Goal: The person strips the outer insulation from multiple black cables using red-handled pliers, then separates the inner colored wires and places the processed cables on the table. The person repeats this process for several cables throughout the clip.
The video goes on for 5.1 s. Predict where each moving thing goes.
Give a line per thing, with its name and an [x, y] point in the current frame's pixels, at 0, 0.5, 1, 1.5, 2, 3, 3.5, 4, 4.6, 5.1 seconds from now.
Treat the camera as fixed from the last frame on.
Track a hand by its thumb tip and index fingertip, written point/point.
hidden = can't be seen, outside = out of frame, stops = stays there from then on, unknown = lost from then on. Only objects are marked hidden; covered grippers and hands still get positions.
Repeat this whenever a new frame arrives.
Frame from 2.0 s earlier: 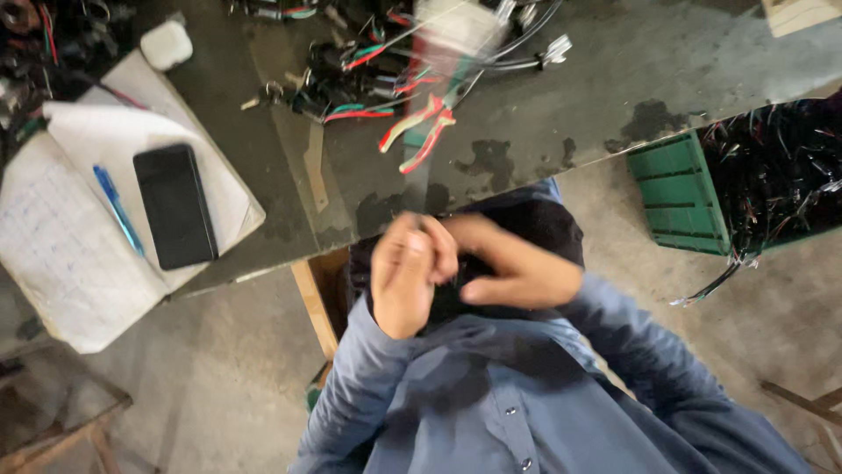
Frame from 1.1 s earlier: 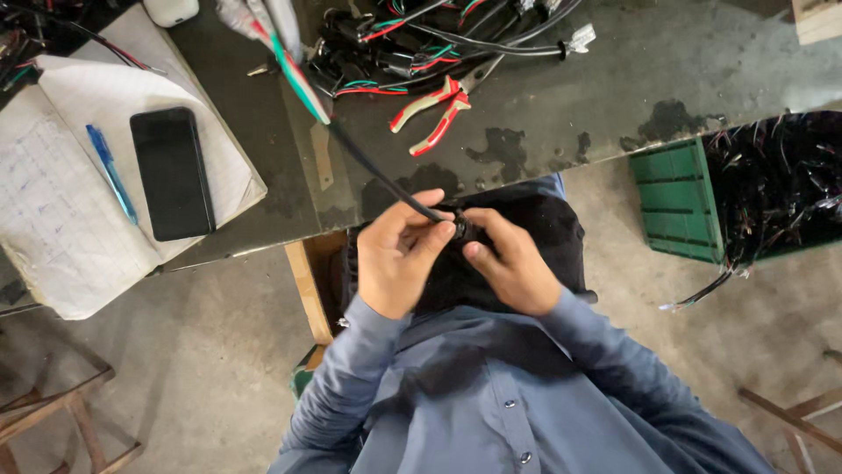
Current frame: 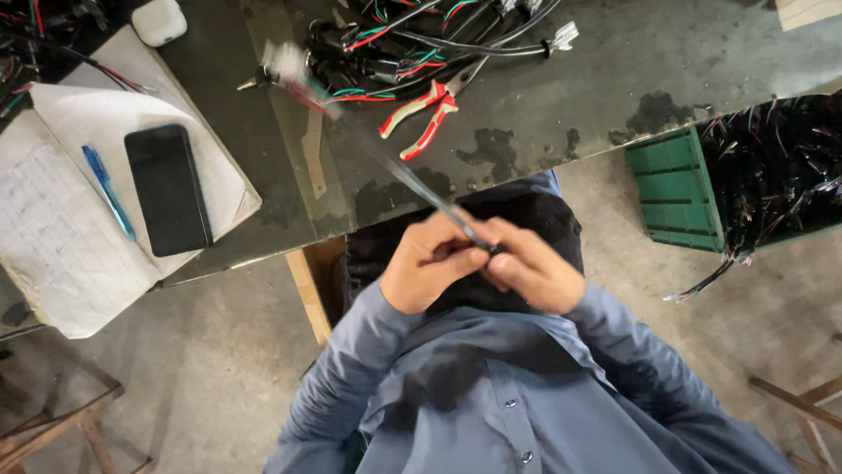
red-handled pliers: [433, 105] [445, 258] [451, 248] [452, 251] [452, 251] [430, 117] stops
black cable with ignition switch: [405, 175] [465, 155] [414, 164] [400, 166] [396, 196] hidden hidden hidden hidden hidden
black cable with ignition switch: hidden hidden hidden hidden hidden hidden [495, 176] [491, 231] [424, 204] [385, 206]
left hand: [480, 255]/[481, 229] [459, 273]/[444, 263] [467, 267]/[457, 250] [464, 263]/[445, 259] [475, 254]/[464, 232] [381, 88]/[376, 38] [428, 219]/[425, 168] [473, 255]/[483, 257] [425, 234]/[451, 249] [386, 232]/[418, 242]
right hand: [492, 255]/[475, 241] [506, 242]/[505, 212] [479, 238]/[473, 200] [479, 233]/[474, 206] [476, 258]/[485, 231] [566, 192]/[600, 166] [451, 247]/[442, 229] [514, 207]/[501, 209] [463, 280]/[457, 235] [445, 258]/[452, 230]

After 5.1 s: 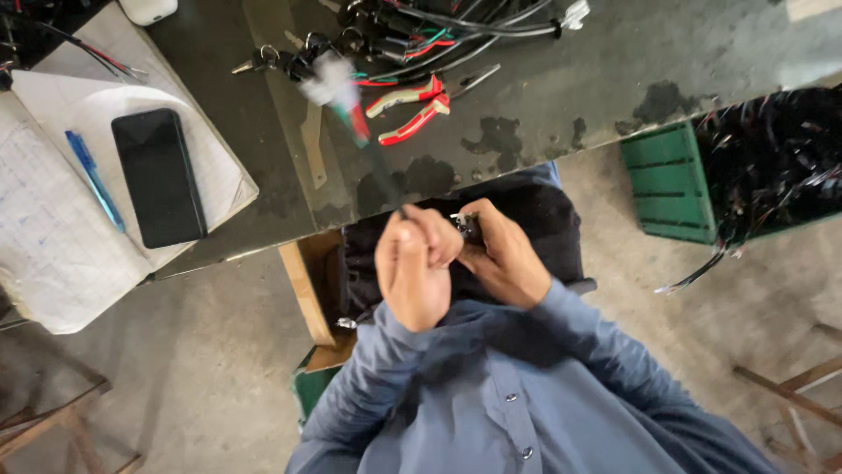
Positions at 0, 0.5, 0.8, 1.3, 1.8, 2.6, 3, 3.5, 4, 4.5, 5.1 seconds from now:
black cable with ignition switch: [392, 195] [443, 255] [520, 256] [360, 200] [366, 173] [360, 179] [372, 193] [370, 185] [344, 191] [388, 159] [368, 165]
left hand: [395, 220]/[427, 232] [454, 258]/[476, 246] [506, 263]/[496, 276] [367, 218]/[395, 237] [441, 232]/[425, 203] [438, 239]/[424, 214] [436, 241]/[422, 225] [436, 241]/[425, 227] [439, 247]/[426, 231] [435, 242]/[436, 216] [449, 240]/[434, 225]
right hand: [449, 250]/[456, 222] [481, 242]/[456, 228] [599, 220]/[548, 233] [454, 274]/[445, 277] [460, 252]/[452, 243] [455, 264]/[442, 252] [450, 268]/[437, 261] [455, 266]/[445, 262] [454, 270]/[451, 254] [466, 259]/[455, 251] [452, 267]/[454, 234]

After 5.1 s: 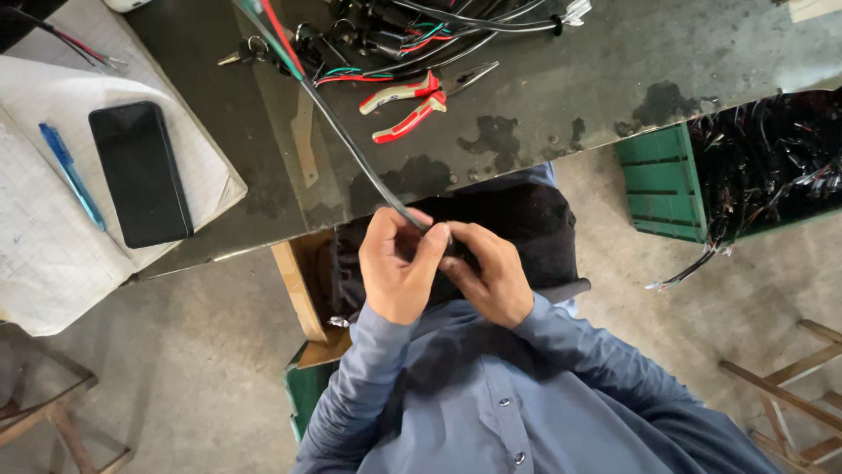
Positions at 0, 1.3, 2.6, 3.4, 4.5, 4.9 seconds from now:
red-handled pliers: [424, 99] [424, 99] [424, 99] [424, 99] [450, 250] [453, 248]
black cable with ignition switch: [355, 155] [329, 258] [345, 232] [503, 133] [398, 169] [394, 170]
left hand: [440, 232]/[424, 217] [442, 248]/[420, 231] [460, 253]/[456, 222] [463, 159]/[433, 100] [454, 261]/[441, 244] [466, 260]/[449, 242]
right hand: [443, 260]/[445, 227] [445, 267]/[451, 231] [455, 260]/[454, 237] [516, 224]/[514, 202] [476, 239]/[474, 215] [480, 232]/[481, 201]

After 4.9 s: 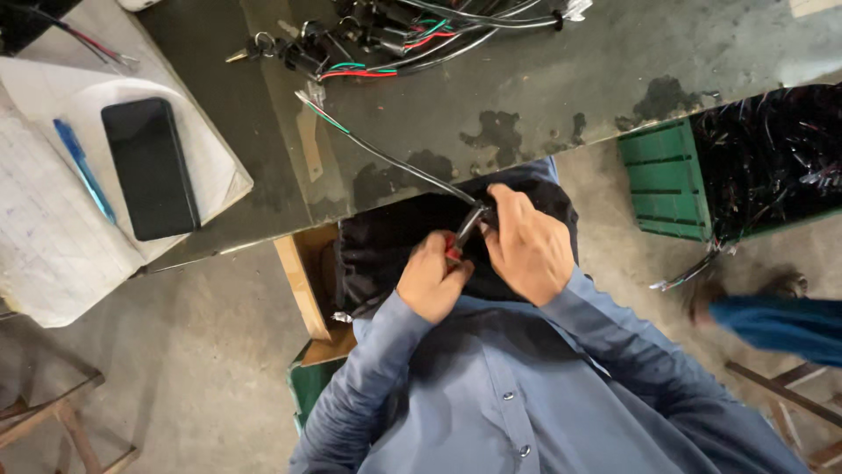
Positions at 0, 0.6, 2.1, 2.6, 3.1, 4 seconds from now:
red-handled pliers: [458, 242] [464, 243] [452, 249] [459, 99] [452, 87] [452, 87]
black cable with ignition switch: [400, 163] [376, 232] [398, 172] hidden hidden hidden
black cable with ignition switch: hidden hidden hidden hidden [428, 36] [363, 184]
left hand: [471, 254]/[454, 236] [474, 238]/[467, 217] [468, 257]/[455, 237] [449, 108]/[434, 46] [402, 104]/[410, 106] [389, 228]/[421, 235]
right hand: [485, 225]/[487, 195] [493, 274]/[495, 249] [475, 243]/[490, 225] [645, 141]/[741, 101] [530, 184]/[524, 155] [452, 261]/[447, 240]

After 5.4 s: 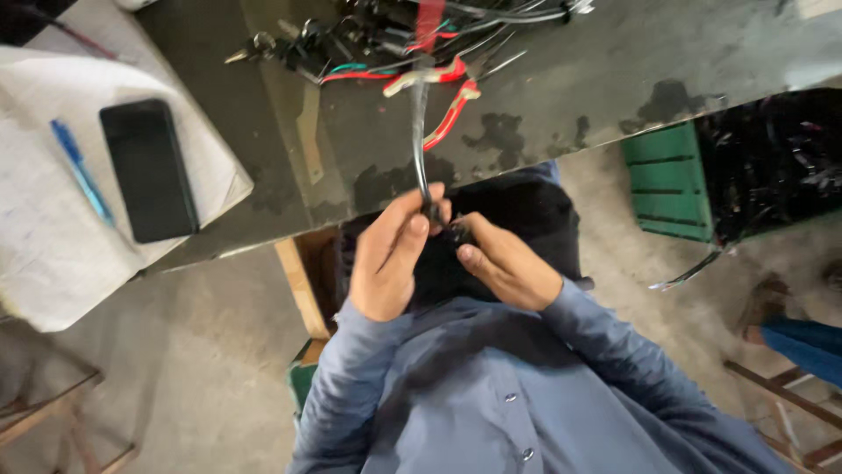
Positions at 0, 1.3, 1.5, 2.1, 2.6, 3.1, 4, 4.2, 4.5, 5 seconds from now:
red-handled pliers: [455, 87] [455, 87] [455, 87] [448, 169] [479, 233] [457, 247] [468, 237] [456, 258] [448, 171] [469, 82]
black cable with ignition switch: [420, 147] [382, 179] [380, 192] [499, 102] [424, 165] [406, 161] [397, 216] [404, 191] hidden hidden
left hand: [424, 217]/[435, 194] [457, 250]/[463, 228] [469, 255]/[481, 238] [467, 184]/[455, 163] [488, 248]/[483, 228] [463, 261]/[446, 252] [475, 241]/[468, 220] [466, 258]/[454, 245] [458, 181]/[440, 160] outside
right hand: [459, 249]/[458, 241] [473, 251]/[480, 235] [481, 260]/[484, 263] [518, 204]/[522, 176] [499, 244]/[486, 204] [479, 238]/[474, 214] [501, 266]/[506, 241] [480, 253]/[487, 227] [749, 117]/outside [522, 222]/[534, 199]

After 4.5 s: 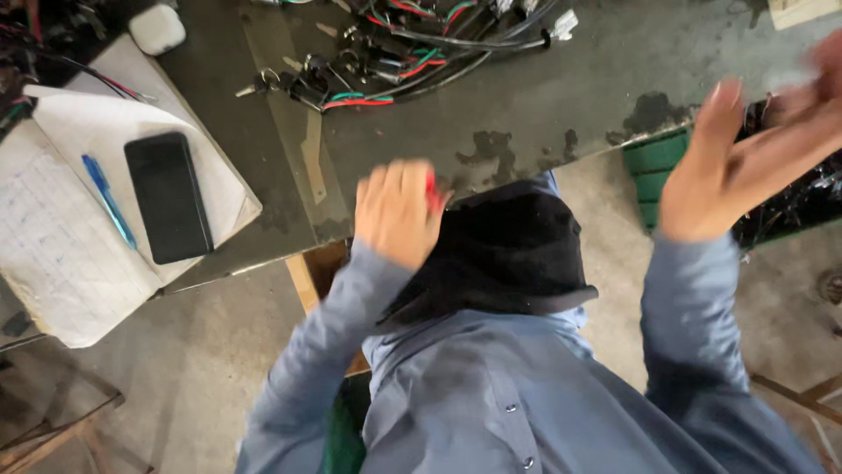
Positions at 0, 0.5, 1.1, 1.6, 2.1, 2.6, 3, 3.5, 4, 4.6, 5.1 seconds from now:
red-handled pliers: [432, 192] [443, 110] [443, 110] [443, 110] [443, 110] [443, 110] [443, 110] [443, 110] [443, 110] [439, 228] [458, 252]
black cable with ignition switch: hidden hidden [488, 243] [356, 228] [356, 190] [370, 188] [398, 184] [361, 214] [371, 212] [474, 149] [404, 182]
left hand: [443, 201]/[424, 183] outside [476, 262]/[472, 255] [365, 256]/[403, 262] [349, 213]/[389, 233] [406, 231]/[406, 204] [428, 252]/[419, 230] [457, 263]/[457, 232] [465, 260]/[468, 257] [442, 254]/[429, 237] [466, 266]/[459, 245]
right hand: [703, 125]/[796, 95] [504, 236]/[513, 213] [524, 166]/[496, 198] [441, 262]/[445, 238] [443, 272]/[443, 241] [448, 263]/[445, 238] [450, 266]/[440, 237] [455, 261]/[454, 243] [468, 265]/[466, 269] [503, 236]/[498, 208] [476, 260]/[462, 226]

